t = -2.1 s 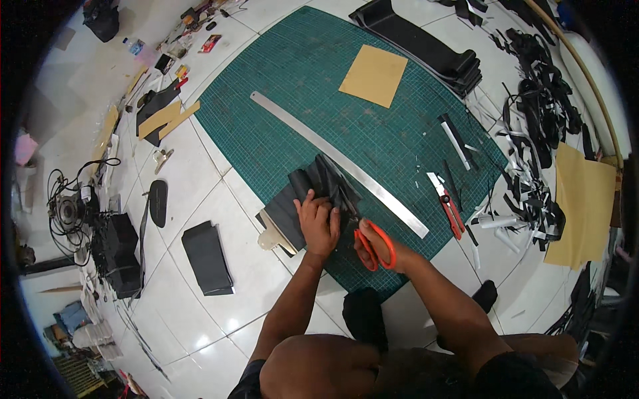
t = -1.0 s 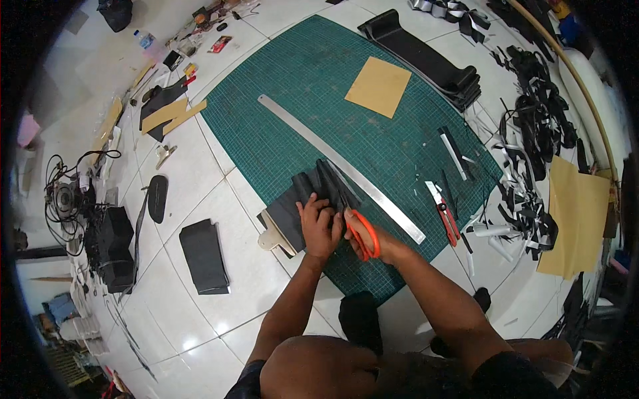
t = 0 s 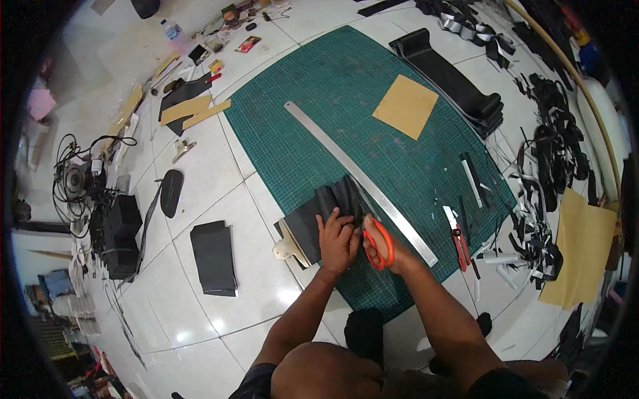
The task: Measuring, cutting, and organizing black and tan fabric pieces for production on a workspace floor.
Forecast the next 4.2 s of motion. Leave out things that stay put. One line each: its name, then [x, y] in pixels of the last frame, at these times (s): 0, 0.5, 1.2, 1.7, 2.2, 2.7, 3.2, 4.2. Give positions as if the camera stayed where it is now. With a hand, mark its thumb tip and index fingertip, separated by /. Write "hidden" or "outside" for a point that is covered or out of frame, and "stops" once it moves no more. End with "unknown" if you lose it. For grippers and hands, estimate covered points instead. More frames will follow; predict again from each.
orange-handled scissors: [372, 228] [369, 224] [376, 214] [410, 263] [393, 278] [381, 265] [373, 259] [364, 236]
stack of black fabric sheets: [318, 216] [316, 215] [317, 214] [336, 218] [326, 214] stops
left hand: [355, 231]/[352, 227] [353, 231]/[351, 227] [354, 231]/[351, 226] [343, 228]/[331, 209] [363, 230]/[362, 212] [355, 232]/[357, 221] [351, 231]/[354, 224] [348, 230]/[347, 224]
right hand: [368, 213]/[365, 244] [361, 211]/[364, 239] [377, 201]/[372, 230] [406, 255]/[399, 273] [393, 270]/[380, 292] [379, 254]/[370, 278] [368, 251]/[366, 276] [356, 225]/[357, 255]

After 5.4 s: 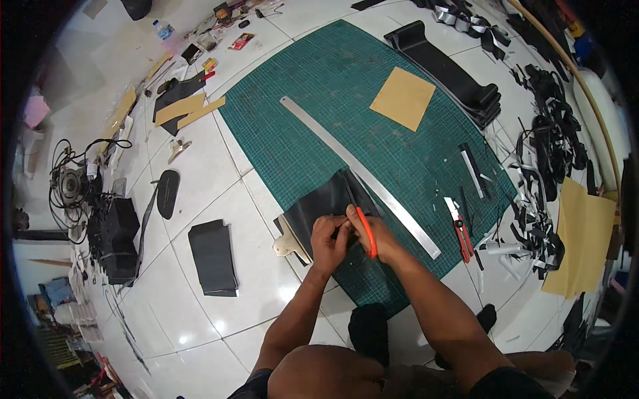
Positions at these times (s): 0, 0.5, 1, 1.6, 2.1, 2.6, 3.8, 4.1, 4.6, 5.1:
orange-handled scissors: [361, 216] [365, 208] [471, 202] [487, 187] stops
long steel ruler: [363, 173] [363, 173] [363, 173] [369, 172] [387, 121] [418, 149] [405, 139] stops
stack of black fabric sheets: [323, 208] [323, 209] [334, 214] [334, 214] [337, 212] [336, 193] [373, 175] [369, 178] [387, 142] [387, 142]
large metal bulldog clip: [289, 242] [289, 242] [289, 242] [293, 240] [296, 234] [305, 186] [328, 207] [325, 210] [325, 212] [320, 213]
tan rectangular cardboard template: [402, 98] [402, 98] [402, 98] [402, 98] [402, 98] [402, 98] [402, 98] [403, 100] [415, 91] [361, 182]
left hand: [348, 224]/[346, 221] [348, 223]/[346, 219] [275, 233]/[261, 227] [286, 238]/[287, 239] [287, 232]/[277, 225] [290, 175]/[292, 171] [316, 211]/[314, 201] [316, 216]/[308, 212] [314, 217]/[308, 215] [316, 215]/[312, 216]
right hand: [352, 204]/[354, 233] [352, 200]/[363, 227] [461, 197]/[474, 198] [411, 224]/[425, 217] [469, 161]/[478, 161] [469, 208]/[470, 193] [464, 143]/[467, 136] [409, 95]/[418, 75] [438, 81]/[439, 80] [391, 162]/[391, 158]

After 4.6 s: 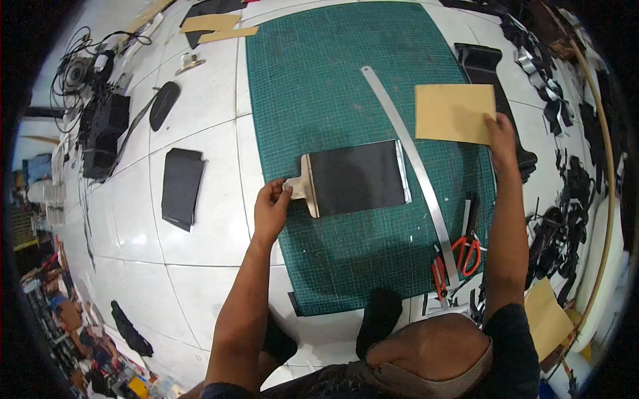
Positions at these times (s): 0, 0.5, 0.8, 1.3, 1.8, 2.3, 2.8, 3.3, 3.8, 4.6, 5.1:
large metal bulldog clip: [303, 187] [296, 188] [295, 190] [293, 191] [271, 195] [258, 197] stops
tan rectangular cardboard template: [455, 113] [352, 175] [352, 176] [351, 177] [351, 178] [349, 178] [348, 178] stops
left hand: [290, 186]/[286, 180] [293, 186]/[290, 183] [294, 186]/[290, 189] [292, 184]/[288, 189] [265, 189]/[254, 189] [314, 186]/[301, 182] [311, 184]/[302, 182] [308, 184]/[300, 182] [309, 184]/[300, 182] [285, 179]/[264, 171] [257, 191]/[248, 192]
right hand: [483, 117]/[485, 115] [391, 170]/[395, 165] [385, 174]/[395, 170] [384, 174]/[394, 169] [385, 175]/[395, 169] [385, 174]/[395, 169] [381, 175]/[391, 171] [380, 174]/[390, 166] [382, 174]/[395, 169] [353, 199]/[351, 179] [352, 200]/[350, 177]

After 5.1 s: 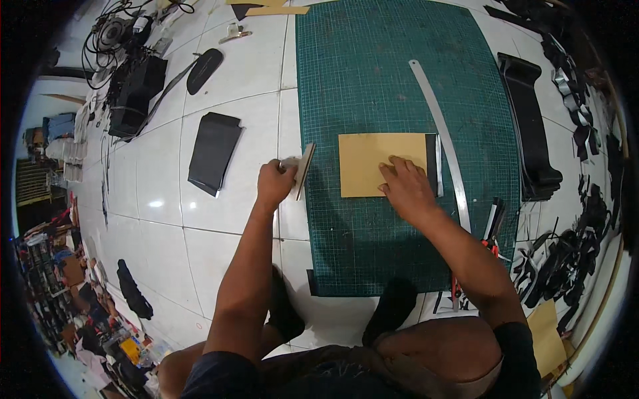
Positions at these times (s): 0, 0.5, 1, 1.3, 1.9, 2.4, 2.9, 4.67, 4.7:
long steel ruler: [452, 162] [452, 162] [452, 162] [452, 162] [452, 162] [452, 162] [452, 162] [408, 168] [408, 167]
large metal bulldog clip: [300, 170] [306, 181] [328, 234] [342, 217] [337, 180] [338, 169] hidden [344, 164] [344, 164]
left hand: [290, 165]/[280, 165] [299, 181]/[296, 175] [324, 229]/[321, 232] [339, 218]/[336, 220] [334, 176]/[332, 178] [332, 169]/[328, 169] [361, 180]/[356, 145] [405, 187]/[405, 145] [406, 186]/[406, 143]
right hand: [384, 186]/[384, 164] [384, 186]/[384, 166] [387, 185]/[386, 164] [388, 184]/[387, 163] [389, 182]/[390, 163] [383, 185]/[384, 165] [404, 191]/[408, 173] [408, 252]/[423, 241] [407, 252]/[422, 241]

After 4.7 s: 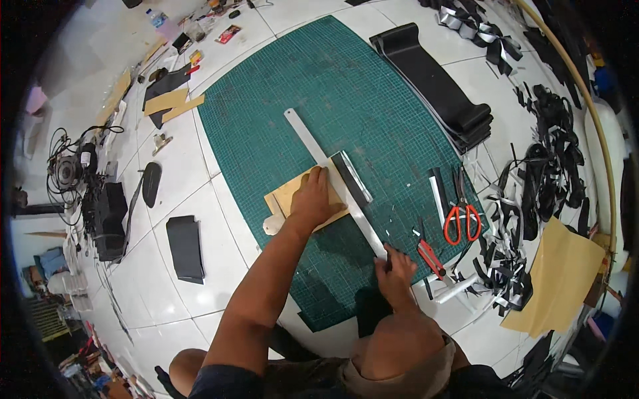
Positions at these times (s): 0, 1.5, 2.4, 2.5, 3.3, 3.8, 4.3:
red utility knife: [428, 253] [428, 253] [428, 253] [428, 253] [432, 193] [361, 189] [346, 180]
right hand: [377, 261]/[387, 245] [370, 266]/[380, 250] [410, 266]/[428, 249] [422, 268]/[441, 251] [434, 201]/[426, 195] [362, 207]/[367, 197] [349, 196]/[357, 188]

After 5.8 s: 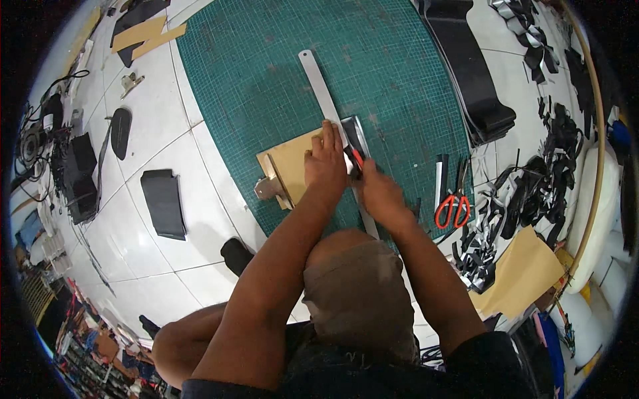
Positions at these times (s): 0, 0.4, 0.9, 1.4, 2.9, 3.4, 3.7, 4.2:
red utility knife: [357, 158] [381, 215] [347, 142] [376, 214] [369, 195] [381, 180] [393, 139] [351, 148]
bunch of black and white offcut strips: hidden [372, 160] [379, 144] [379, 144] [379, 144] [388, 149] [396, 149] [397, 147]
right hand: [360, 184]/[366, 173] [381, 235]/[387, 227] [350, 160]/[359, 151] [377, 230]/[385, 219] [370, 214]/[378, 208] [371, 196]/[374, 186] [379, 148]/[382, 147] [352, 163]/[360, 158]

